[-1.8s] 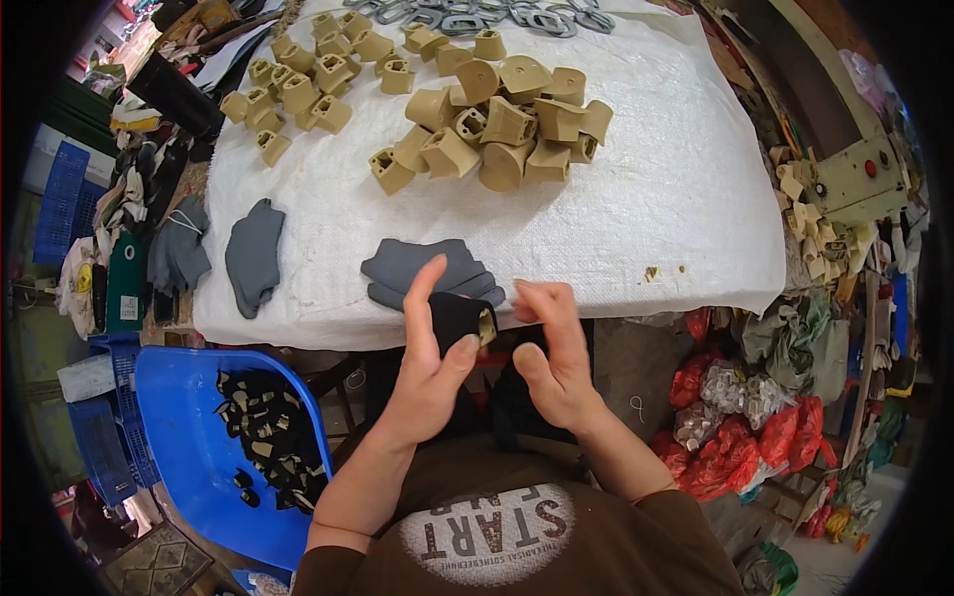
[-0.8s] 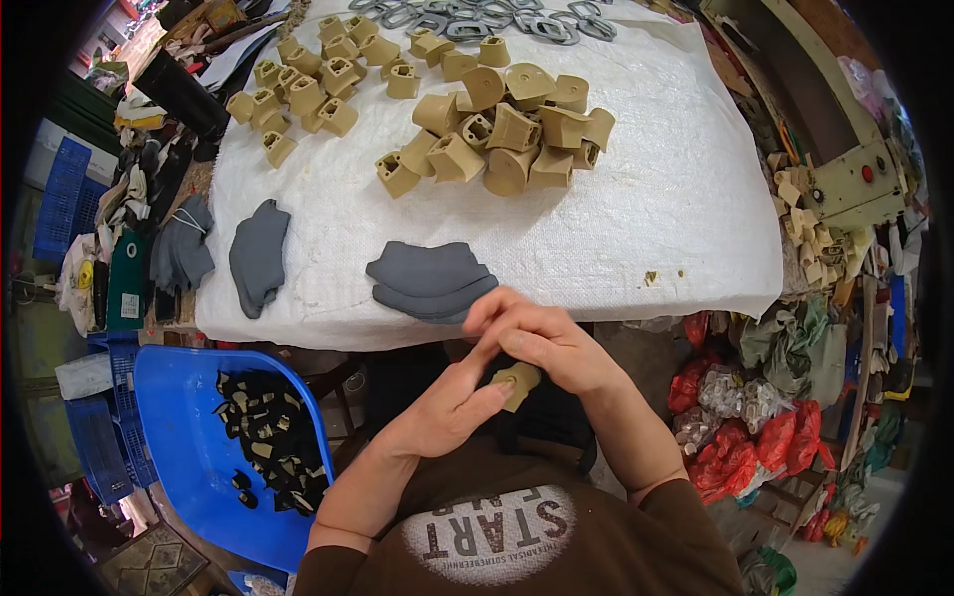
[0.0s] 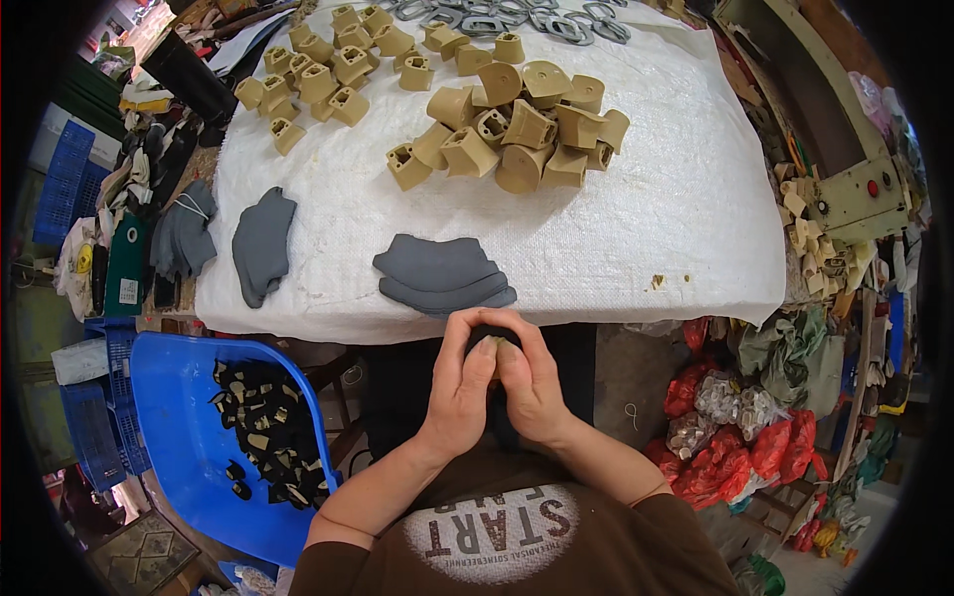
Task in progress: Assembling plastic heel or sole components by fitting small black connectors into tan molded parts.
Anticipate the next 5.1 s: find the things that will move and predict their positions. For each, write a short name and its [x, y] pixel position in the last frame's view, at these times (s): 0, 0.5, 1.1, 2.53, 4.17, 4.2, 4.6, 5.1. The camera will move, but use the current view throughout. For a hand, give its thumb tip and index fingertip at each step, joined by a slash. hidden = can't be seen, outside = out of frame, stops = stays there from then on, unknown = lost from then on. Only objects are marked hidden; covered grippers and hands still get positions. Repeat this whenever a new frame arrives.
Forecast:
tan heel wrapped in black fabric: [492, 349] [327, 366] hidden hidden hidden hidden hidden hidden
tan molded heel block: [565, 167] [565, 167] [565, 167] [571, 170] [524, 352] [516, 358] [503, 364] [506, 344]
gray and black fabric heel cover: [435, 261] [430, 262] [428, 255] [432, 289] [451, 311] [454, 314] [452, 332] [453, 329]
left hand: [476, 338]/[493, 317] [319, 364]/[313, 346] [408, 356]/[417, 340] [427, 302]/[448, 275] [430, 309]/[463, 279] [438, 313]/[470, 282] [457, 343]/[486, 296] [453, 350]/[472, 294]
right hand: [505, 347]/[476, 313] [475, 291]/[474, 269] [460, 268]/[463, 262] [561, 182]/[585, 185] [526, 373]/[548, 302] [517, 383]/[539, 311] [505, 394]/[522, 326] [503, 368]/[521, 308]

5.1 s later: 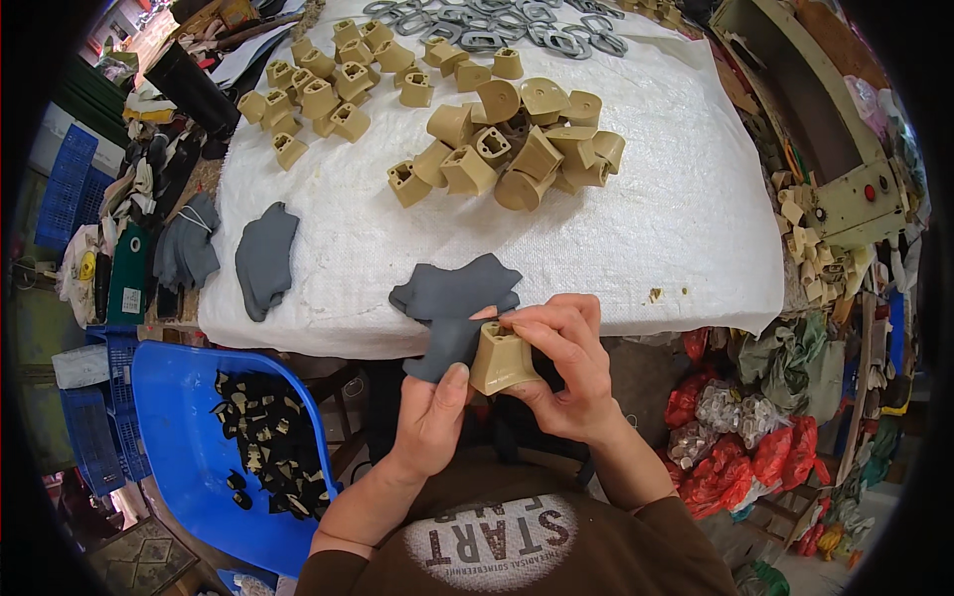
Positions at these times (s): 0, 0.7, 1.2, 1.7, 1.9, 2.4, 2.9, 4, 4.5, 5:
tan molded heel block: [502, 359] [506, 348] [496, 378] [519, 366] [523, 373] [505, 377] [477, 356] [472, 353] [478, 359] [494, 365]
gray and black fabric heel cover: [452, 344] [488, 374] [479, 362] [542, 368] [547, 376] [527, 376] [504, 343] [462, 365] [495, 362] [502, 352]
left hand: [451, 365]/[470, 310] [499, 377]/[482, 313] [494, 385]/[522, 368] [491, 405]/[487, 374] [504, 401]/[494, 383] [503, 411]/[486, 350] [483, 375]/[481, 329] [483, 358]/[473, 342] [472, 364]/[474, 321] [485, 365]/[500, 322]
right hand: [500, 382]/[517, 324] [507, 372]/[513, 330] [501, 411]/[501, 364] [509, 392]/[521, 340] [509, 404]/[519, 353] [508, 406]/[506, 361] [527, 372]/[537, 323] [499, 371]/[500, 355] [526, 381]/[516, 343] [508, 379]/[493, 316]

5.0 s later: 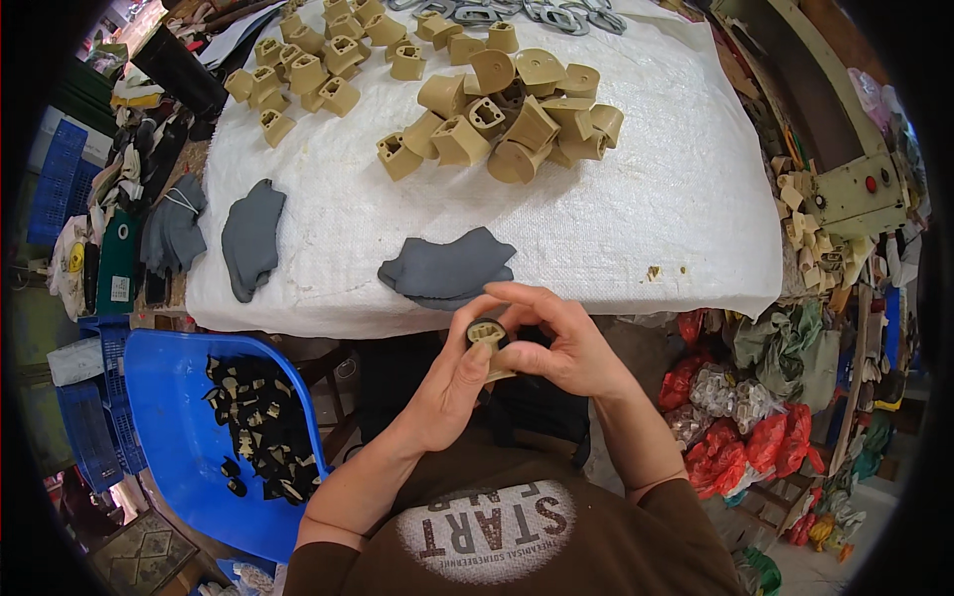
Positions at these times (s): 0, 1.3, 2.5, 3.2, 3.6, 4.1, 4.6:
tan molded heel block: [487, 344] [483, 358] [483, 351] [487, 324] [474, 333] [469, 328] [464, 317]
gray and black fabric heel cover: [495, 331] [468, 346] [471, 340] [482, 333] [457, 321] [469, 323] [460, 313]
left hand: [478, 344]/[493, 299] [475, 351]/[494, 318] [478, 355]/[485, 309] [495, 354]/[470, 288] [465, 342]/[467, 288] [478, 333]/[451, 292] [473, 338]/[448, 295]
right hand: [502, 359]/[486, 293] [493, 379]/[462, 326] [499, 344]/[466, 321] [488, 334]/[490, 280] [487, 345]/[488, 287] [491, 340]/[520, 291] [490, 387]/[515, 382]

